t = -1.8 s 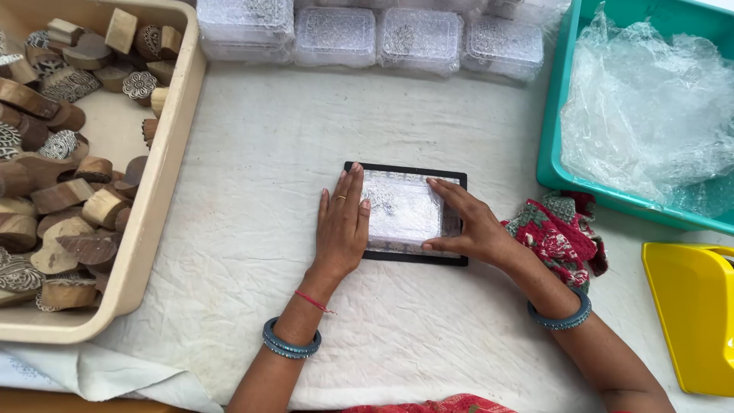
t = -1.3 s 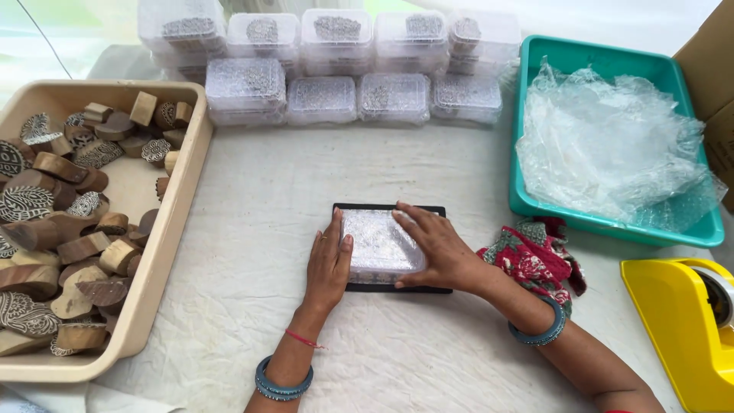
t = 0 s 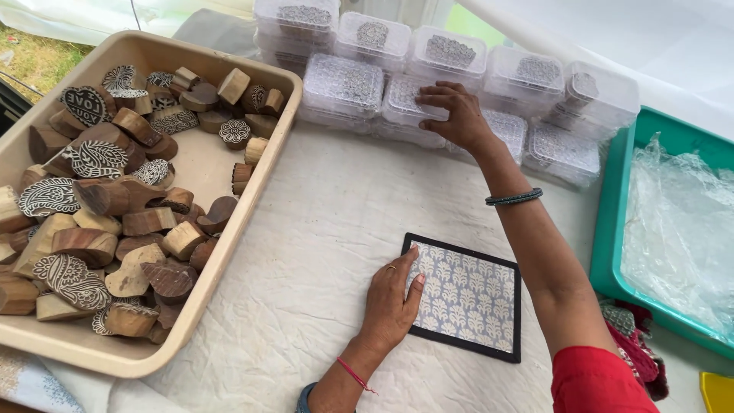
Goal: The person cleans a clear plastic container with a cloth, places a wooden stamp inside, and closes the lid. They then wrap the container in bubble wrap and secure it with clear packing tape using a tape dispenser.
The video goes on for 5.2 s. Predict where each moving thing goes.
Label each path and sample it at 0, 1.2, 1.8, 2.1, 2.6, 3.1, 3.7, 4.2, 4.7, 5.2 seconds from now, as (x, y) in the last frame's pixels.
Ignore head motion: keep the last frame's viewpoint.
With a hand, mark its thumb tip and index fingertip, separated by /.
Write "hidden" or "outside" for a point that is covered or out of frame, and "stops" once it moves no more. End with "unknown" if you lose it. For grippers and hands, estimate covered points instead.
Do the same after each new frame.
bubble-wrapped clear plastic container: (417, 101) (436, 121) stops
clear plastic container with hinged lid: hidden hidden hidden outside outside outside (436, 358) (458, 312) (465, 324) (484, 280)
left hand: (422, 276)/(416, 249) (436, 303)/(436, 277) (425, 332)/(420, 309) outside outside outside (400, 352)/(399, 354) (405, 313)/(388, 280) (425, 317)/(409, 288) (492, 358)/(427, 297)
right hand: (419, 127)/(416, 101) (680, 403)/(682, 369) (588, 334)/(587, 323) unknown

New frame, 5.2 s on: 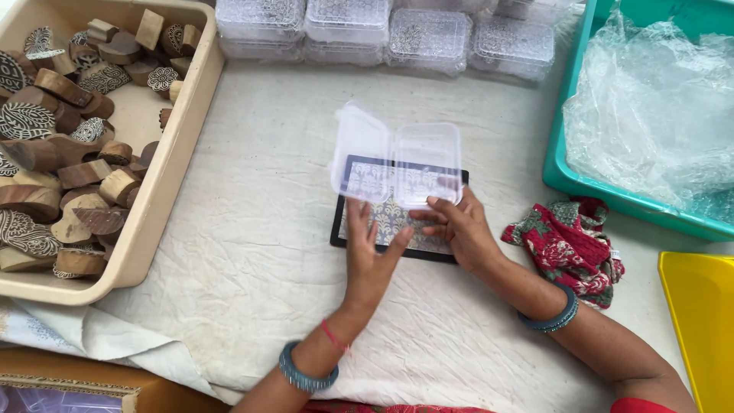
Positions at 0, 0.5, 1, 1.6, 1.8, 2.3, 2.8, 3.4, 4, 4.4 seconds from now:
clear plastic container with hinged lid: (396, 163) (385, 155) (389, 165) (390, 158) (382, 146) (410, 196) (403, 201) (398, 209) (395, 197) (391, 195)
red and green floral cloth: (568, 249) (542, 248) (434, 175) (421, 178) (394, 234) (409, 159) (408, 168) (400, 169) (407, 185) (462, 169)
left hand: (408, 231)/(355, 192) (366, 162)/(372, 147) (378, 167)/(401, 161) (379, 165)/(399, 168) (368, 162)/(381, 144) (406, 195)/(413, 185) (389, 202)/(401, 182) (368, 173)/(406, 176) (366, 172)/(399, 167) (355, 166)/(384, 157)
right hand: (432, 201)/(436, 183) (513, 259)/(528, 220) (448, 202)/(448, 172) (419, 209)/(426, 190) (400, 250)/(401, 241) (396, 192)/(387, 164) (401, 215)/(377, 187) (390, 198)/(396, 165) (388, 220)/(379, 191) (462, 189)/(469, 169)

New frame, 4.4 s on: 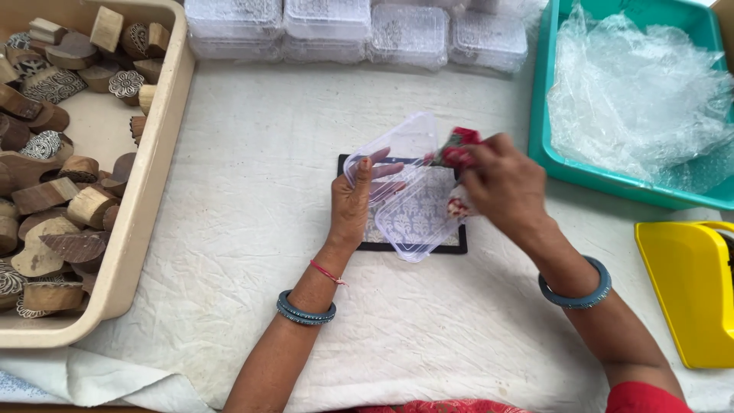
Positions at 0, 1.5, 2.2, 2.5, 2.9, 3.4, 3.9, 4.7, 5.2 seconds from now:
clear plastic container with hinged lid: (404, 189) (383, 150) (341, 139) (339, 145) (349, 144) (417, 180) (398, 163) (344, 138) (356, 137)
red and green floral cloth: (459, 161) (408, 169) (420, 187) (438, 178) (427, 189) (422, 201) (442, 185) (416, 171) (416, 161)
left hand: (364, 163)/(388, 153) (361, 164)/(376, 154) (313, 152)/(339, 142) (294, 157)/(327, 142) (304, 153)/(338, 151) (375, 161)/(383, 133) (361, 155)/(348, 119) (312, 162)/(319, 144) (350, 161)/(349, 143)
right hand: (464, 179)/(469, 160) (408, 189)/(407, 159) (426, 216)/(410, 204) (439, 184)/(441, 165) (439, 198)/(436, 178) (447, 184)/(422, 150) (449, 152)/(412, 151) (409, 199)/(399, 174) (385, 212)/(373, 193)

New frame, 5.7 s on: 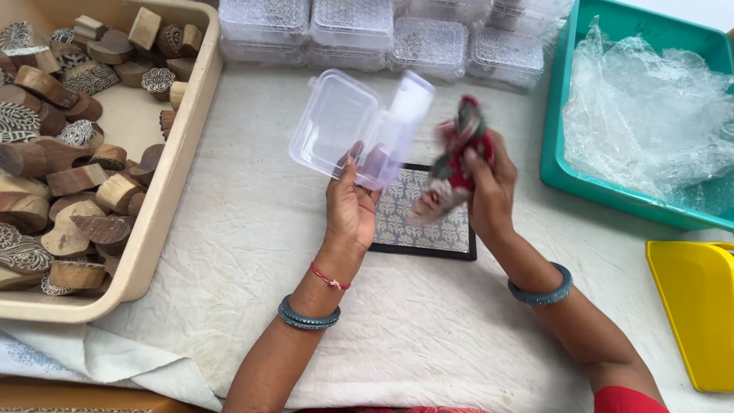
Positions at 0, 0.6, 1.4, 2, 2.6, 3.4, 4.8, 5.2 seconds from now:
clear plastic container with hinged lid: (362, 130) (407, 181) (409, 208) (406, 224) (416, 204) (396, 186) (400, 134) (400, 128)
red and green floral cloth: (456, 158) (505, 219) (433, 170) (374, 184) (452, 183) (481, 190) (444, 197) (474, 172)
left hand: (349, 158)/(360, 144) (381, 172)/(385, 152) (389, 184)/(360, 139) (386, 174)/(346, 132) (385, 183)/(380, 156) (371, 163)/(371, 153) (391, 168)/(404, 170) (400, 166)/(407, 159)
right hand: (465, 159)/(465, 135) (509, 216)/(495, 202) (435, 189)/(426, 172) (396, 213)/(377, 205) (458, 175)/(451, 167) (479, 181)/(463, 175) (426, 232)/(419, 216) (440, 220)/(447, 184)

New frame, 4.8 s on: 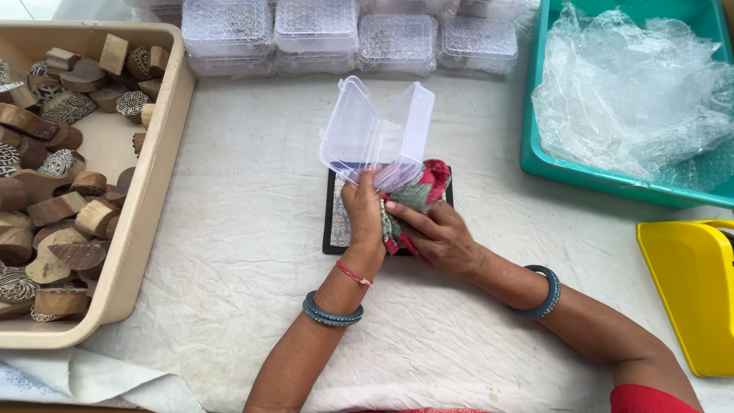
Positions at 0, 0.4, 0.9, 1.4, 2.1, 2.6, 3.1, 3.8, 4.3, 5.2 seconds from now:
clear plastic container with hinged lid: (376, 135) (374, 130) (384, 143) (408, 196) (389, 185) (396, 183) (406, 183) (413, 173) (397, 180) (398, 170)
red and green floral cloth: (415, 197) (440, 170) (428, 149) (473, 128) (524, 212) (567, 223) stops
left hand: (370, 171)/(384, 171) (376, 169)/(384, 160) (383, 174)/(391, 161) (375, 169)/(381, 162) (356, 164)/(345, 153) (361, 168)/(326, 138) (361, 204)/(358, 170) (375, 196)/(358, 166) (375, 203)/(353, 171) (144, 84)/(106, 61)
right hand: (408, 232)/(398, 217) (419, 219)/(421, 183) (416, 189)/(414, 154) (491, 129)/(487, 114) (520, 199)/(523, 196) (459, 218)/(452, 190) (410, 225)/(413, 218) (682, 168)/(688, 166) (433, 186)/(424, 149) (414, 188)/(422, 150)

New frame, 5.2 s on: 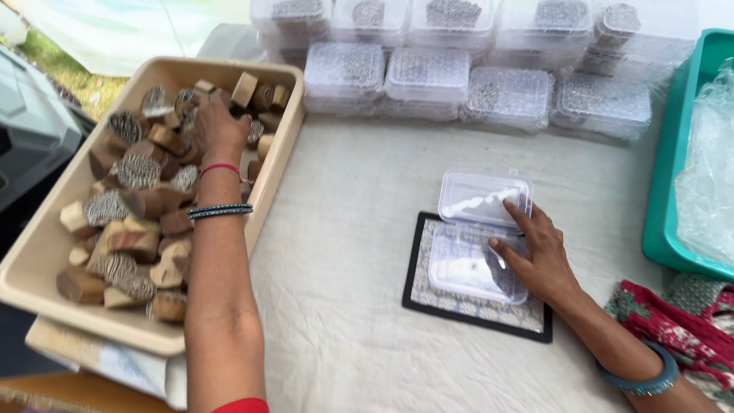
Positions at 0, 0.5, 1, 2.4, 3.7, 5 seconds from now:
red and green floral cloth: (679, 329) (679, 329) (679, 329) (628, 283) (653, 342) (661, 313)
heart-shaped carved wooden stamp: (244, 89) (252, 103) (252, 69) (512, 298) (636, 332) (618, 295)
left hand: (250, 118)/(224, 97) (262, 122)/(239, 83) (250, 73)/(235, 64) (516, 315)/(500, 237) (616, 358)/(646, 278) (596, 296)/(595, 262)
right hand: (492, 245)/(506, 205) (489, 243)/(499, 206) (492, 244)/(501, 206) (619, 300)/(623, 276) (638, 284)/(624, 277) (651, 301)/(655, 284)

